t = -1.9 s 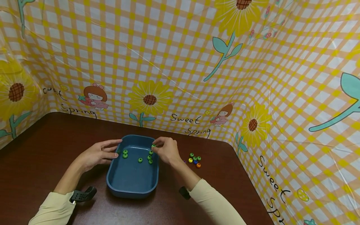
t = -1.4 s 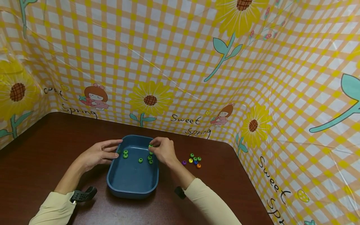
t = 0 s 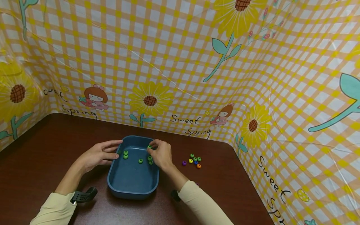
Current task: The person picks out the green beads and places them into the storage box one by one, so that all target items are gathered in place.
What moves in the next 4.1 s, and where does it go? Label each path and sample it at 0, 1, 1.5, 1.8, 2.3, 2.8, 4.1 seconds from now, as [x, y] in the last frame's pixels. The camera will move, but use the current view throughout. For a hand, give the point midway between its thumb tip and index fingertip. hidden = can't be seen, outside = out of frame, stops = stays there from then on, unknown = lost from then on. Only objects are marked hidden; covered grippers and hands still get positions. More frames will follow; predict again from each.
green bead: [150, 147] [150, 147] [150, 147] [150, 147] [144, 160] stops

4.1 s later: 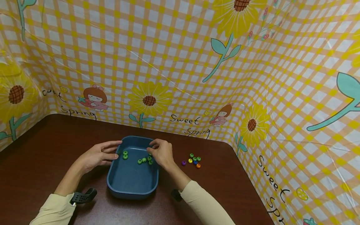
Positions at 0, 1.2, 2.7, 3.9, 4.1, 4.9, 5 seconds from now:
right hand: [159, 146] [191, 148] [209, 157] stops

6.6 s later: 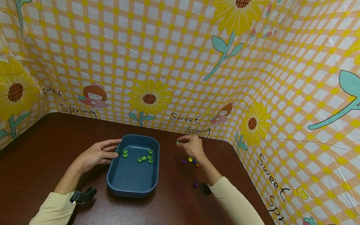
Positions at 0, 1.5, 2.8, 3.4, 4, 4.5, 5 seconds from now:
green bead: [178, 142] [151, 143] [149, 147] stops
right hand: [187, 142] [160, 142] [158, 145] stops

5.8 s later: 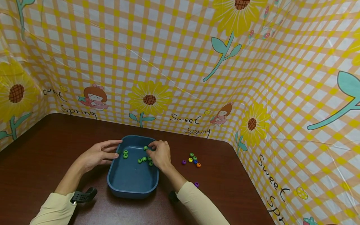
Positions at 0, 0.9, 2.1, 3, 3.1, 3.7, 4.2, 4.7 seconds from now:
right hand: [158, 148] [158, 147] [188, 145] [204, 151] [204, 151] [204, 155] stops

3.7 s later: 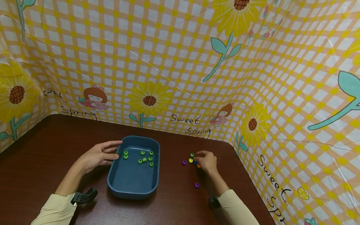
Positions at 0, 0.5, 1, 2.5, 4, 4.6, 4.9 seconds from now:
green bead: [195, 158] [195, 158] [195, 158] [183, 146] [156, 146] [150, 147] [149, 148]
right hand: [205, 155] [205, 157] [204, 157] [193, 145] [166, 145] [160, 147] [159, 147]

